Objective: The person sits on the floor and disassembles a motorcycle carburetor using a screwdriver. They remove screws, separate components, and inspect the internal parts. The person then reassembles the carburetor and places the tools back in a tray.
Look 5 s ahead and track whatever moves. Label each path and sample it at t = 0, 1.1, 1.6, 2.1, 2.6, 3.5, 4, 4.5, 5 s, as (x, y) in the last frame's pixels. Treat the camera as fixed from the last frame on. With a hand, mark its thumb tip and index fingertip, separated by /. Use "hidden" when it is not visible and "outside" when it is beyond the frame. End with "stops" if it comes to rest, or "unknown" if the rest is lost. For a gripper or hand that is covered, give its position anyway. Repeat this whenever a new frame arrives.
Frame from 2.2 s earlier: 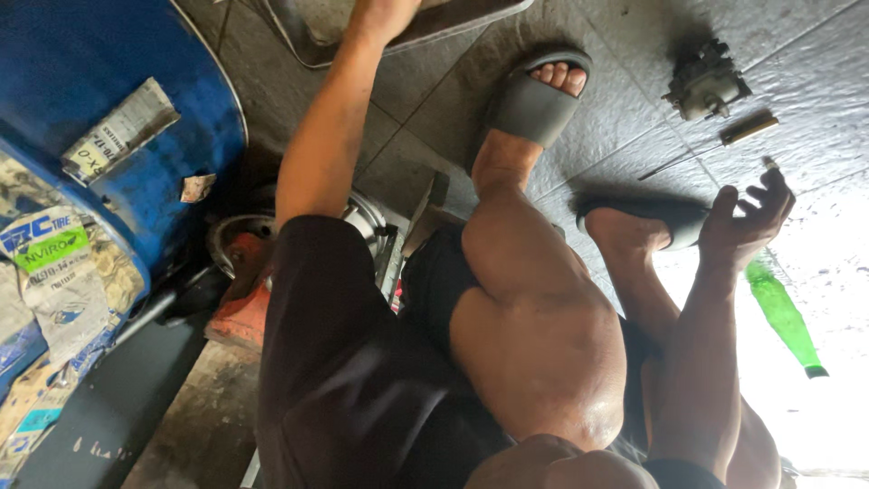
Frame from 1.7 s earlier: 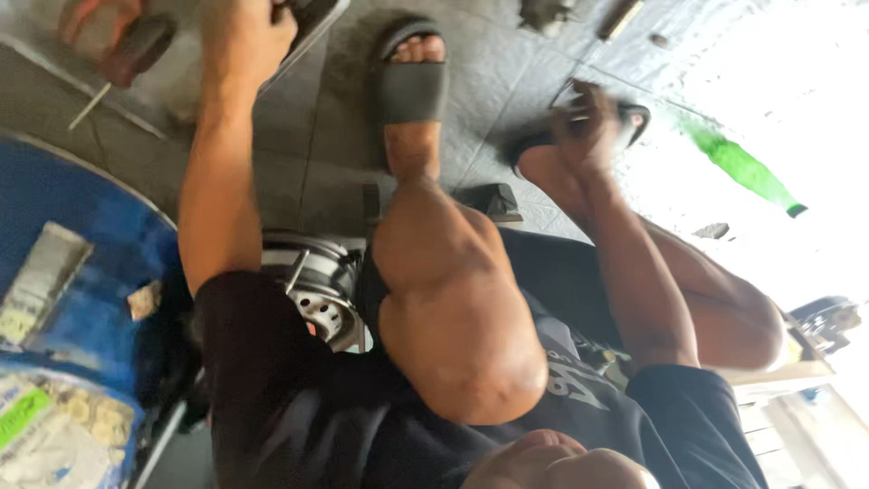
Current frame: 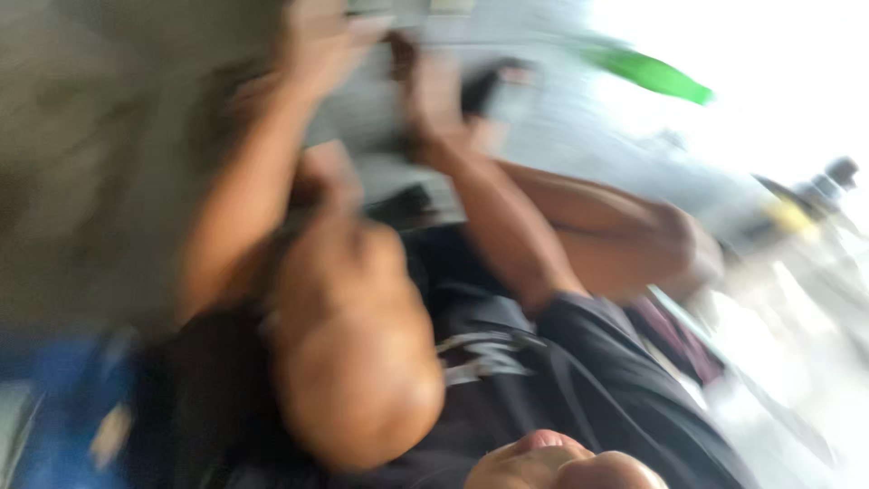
left hand: (375, 16)/outside (341, 22)/outside (330, 32)/outside (357, 59)/(332, 27) (358, 55)/(363, 61) (340, 11)/outside (341, 3)/outside (291, 22)/(328, 21) (337, 30)/(351, 43)
right hand: (383, 48)/(378, 39) (344, 13)/(346, 15) (341, 76)/(346, 39) (361, 77)/(361, 69) (366, 71)/(363, 60) outside outside (317, 67)/(311, 56) (354, 41)/(354, 30)

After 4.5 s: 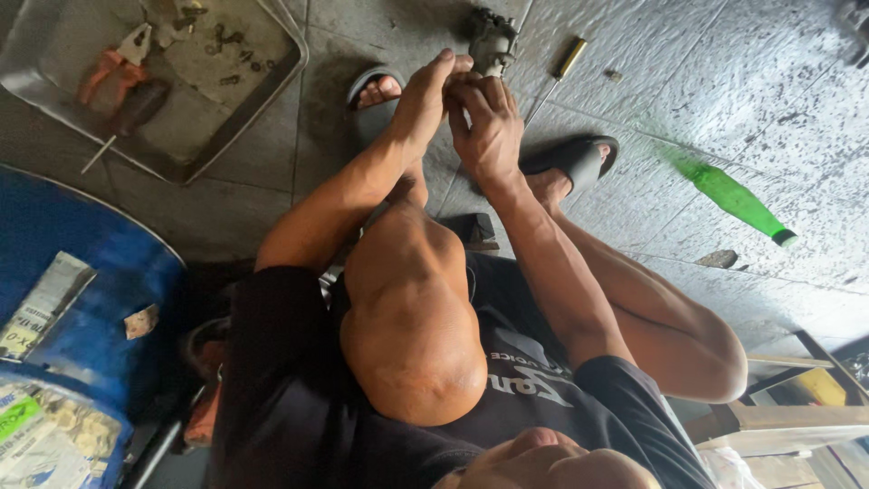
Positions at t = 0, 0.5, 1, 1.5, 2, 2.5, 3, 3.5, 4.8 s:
left hand: (443, 58)/(470, 67) (476, 76)/(481, 89) (492, 51)/(474, 50) (494, 43)/(482, 42) (497, 35)/(483, 32) (449, 50)/(473, 73) (472, 74)/(472, 61) (476, 64)/(504, 14) (180, 115)/(119, 89)
right hand: (453, 98)/(453, 88) (488, 88)/(491, 80) (513, 28)/(517, 18) (513, 26)/(517, 21) (512, 16)/(514, 8) (475, 99)/(479, 87) (481, 112)/(481, 104) (495, 93)/(497, 90) (473, 153)/(480, 154)

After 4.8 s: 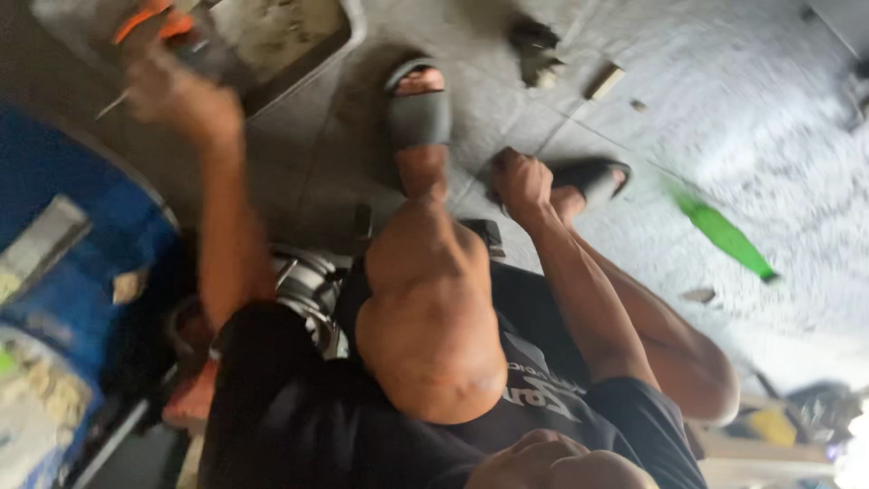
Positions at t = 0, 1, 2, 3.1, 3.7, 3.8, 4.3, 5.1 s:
green plastic bottle: (729, 239) (729, 239) (804, 202) (805, 195) (810, 182) (812, 183) (755, 144) (738, 215)
red and black handled screwdriver: (197, 57) (509, 146) hidden (525, 59) stops
left hand: (207, 79)/(151, 42) (499, 127)/(495, 128) (614, 203)/(624, 179) (802, 230)/(831, 172) (811, 211)/(813, 164) (811, 213)/(813, 165) (802, 109)/(755, 89) (732, 61)/(707, 61)
right hand: (494, 163)/(500, 165) (560, 181)/(577, 158) (794, 268)/(795, 257) (734, 173)/(727, 165) (731, 170)/(723, 158) (730, 170)/(722, 158) (760, 226)/(753, 189) (741, 214)/(768, 218)

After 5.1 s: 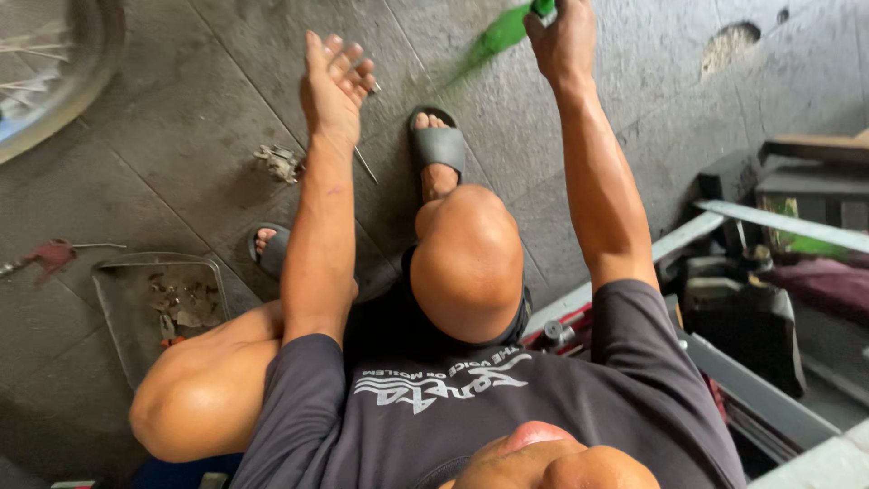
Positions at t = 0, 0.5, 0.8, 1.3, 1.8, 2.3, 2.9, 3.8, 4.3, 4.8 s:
large maroon rag: (821, 288) (821, 288) (821, 288) outside outside outside outside outside (445, 5) (350, 44)
left hand: (308, 39)/(340, 37) (308, 18)/(346, 24) outside outside outside outside outside (429, 95)/outside (435, 4)/outside outside
right hand: (529, 16)/outside (575, 28)/outside unknown

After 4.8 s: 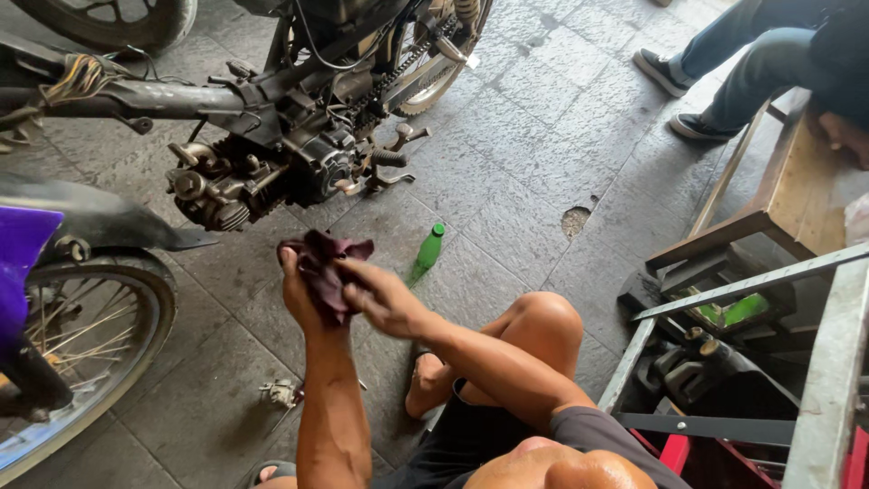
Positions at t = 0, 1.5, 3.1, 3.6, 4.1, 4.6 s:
large maroon rag: (327, 270) (364, 258) (783, 269) stops
small maroon rag: hidden hidden hidden (411, 254) (366, 213) (343, 236)
left hand: (300, 251)/(323, 238) (376, 256)/(373, 243) (393, 239)/(409, 247) (385, 215)/(408, 221) (379, 222)/(406, 221) (349, 239)/(360, 237)
right hand: (354, 281)/(346, 258) (404, 286)/(399, 267) unknown

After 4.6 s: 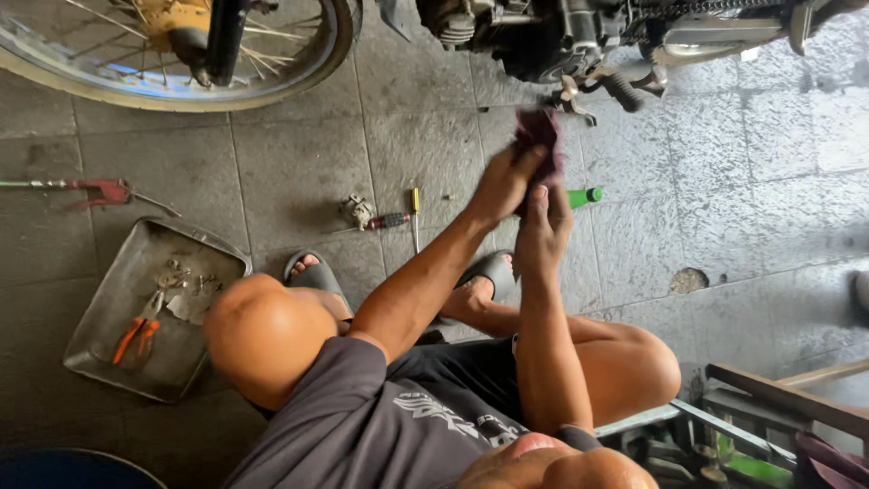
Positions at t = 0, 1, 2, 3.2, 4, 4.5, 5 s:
red and black handled screwdriver: (386, 221) (386, 221) (386, 221) (408, 225) (377, 214) (367, 211) (355, 204)
small maroon rag: (539, 143) (524, 182) (526, 191) hidden hidden hidden hidden
left hand: (541, 149)/(546, 154) (545, 183)/(541, 176) (320, 159)/(305, 155) unknown
right hand: (542, 194)/(536, 177) (542, 176)/(524, 182) (548, 191)/(523, 173) (425, 246)/(425, 227) (404, 233)/(394, 211) (395, 228)/(386, 208) (376, 216)/(380, 206)

